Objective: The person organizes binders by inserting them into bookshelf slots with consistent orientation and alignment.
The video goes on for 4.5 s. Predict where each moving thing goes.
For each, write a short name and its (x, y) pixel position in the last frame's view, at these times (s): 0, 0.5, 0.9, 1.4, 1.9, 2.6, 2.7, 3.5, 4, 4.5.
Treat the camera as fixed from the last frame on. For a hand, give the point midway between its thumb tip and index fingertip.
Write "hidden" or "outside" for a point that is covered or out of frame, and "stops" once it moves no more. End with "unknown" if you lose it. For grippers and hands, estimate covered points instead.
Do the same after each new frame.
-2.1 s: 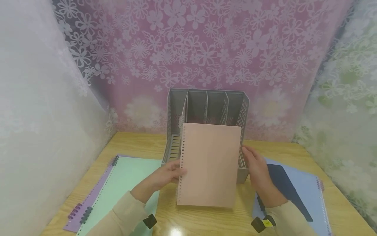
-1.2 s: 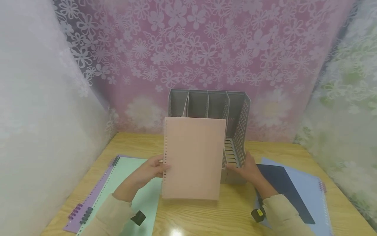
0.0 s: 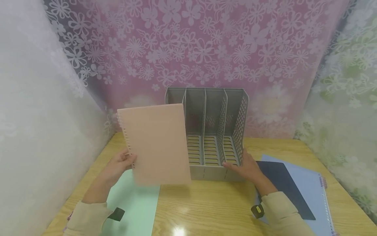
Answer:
pink spiral notebook: (156, 144) (144, 140) (137, 131) (130, 123) (138, 115) (150, 109) (151, 109) (168, 111) (172, 114) (177, 116)
left hand: (145, 151) (134, 147) (130, 141) (127, 138) (135, 131) (148, 125) (150, 125) (166, 124) (171, 126) (177, 128)

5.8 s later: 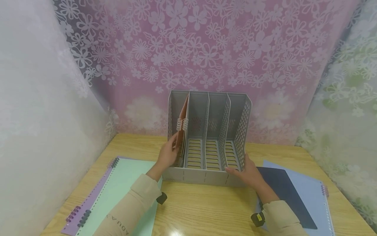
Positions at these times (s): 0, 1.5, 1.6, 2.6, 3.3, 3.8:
left hand: (183, 138) (180, 137) (179, 137) (183, 139) (222, 164) (240, 180)

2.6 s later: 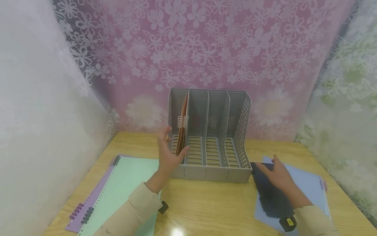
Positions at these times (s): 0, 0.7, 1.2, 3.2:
left hand: (183, 137) (222, 161) (240, 176) (260, 184)
right hand: (270, 158) (282, 164) (286, 166) (291, 171)

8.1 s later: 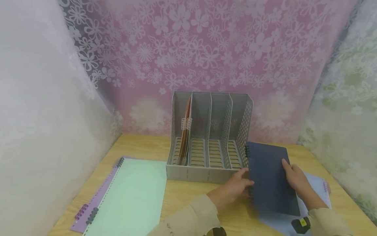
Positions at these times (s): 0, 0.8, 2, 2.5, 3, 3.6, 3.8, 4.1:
navy blue spiral notebook: (272, 178) (244, 171) (216, 163) (206, 152) (200, 142) (200, 131) stops
left hand: (255, 175) (227, 166) (200, 162) (192, 155) (194, 150) (195, 146) (196, 143) (198, 140)
right hand: (289, 166) (264, 157) (247, 154) (248, 158) (244, 159) stops

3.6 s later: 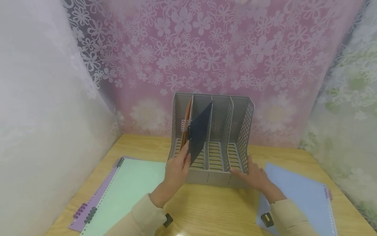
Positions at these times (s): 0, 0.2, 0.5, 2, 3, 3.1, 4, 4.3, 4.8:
navy blue spiral notebook: (200, 132) (200, 131) (203, 132) (208, 131) (208, 131) (208, 131) (206, 129) (206, 129) (205, 133)
left hand: (194, 148) (195, 145) (198, 142) (209, 141) (210, 138) (209, 138) (211, 140) (212, 140) (225, 148)

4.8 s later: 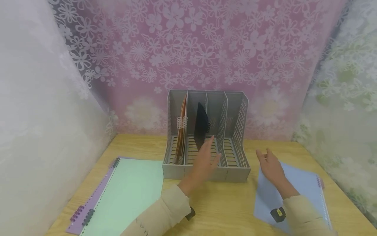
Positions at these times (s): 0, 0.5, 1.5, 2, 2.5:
left hand: (221, 144) (240, 160) (255, 183) (257, 184) (261, 185)
right hand: (266, 149) (276, 155) (302, 171) (309, 181) unknown

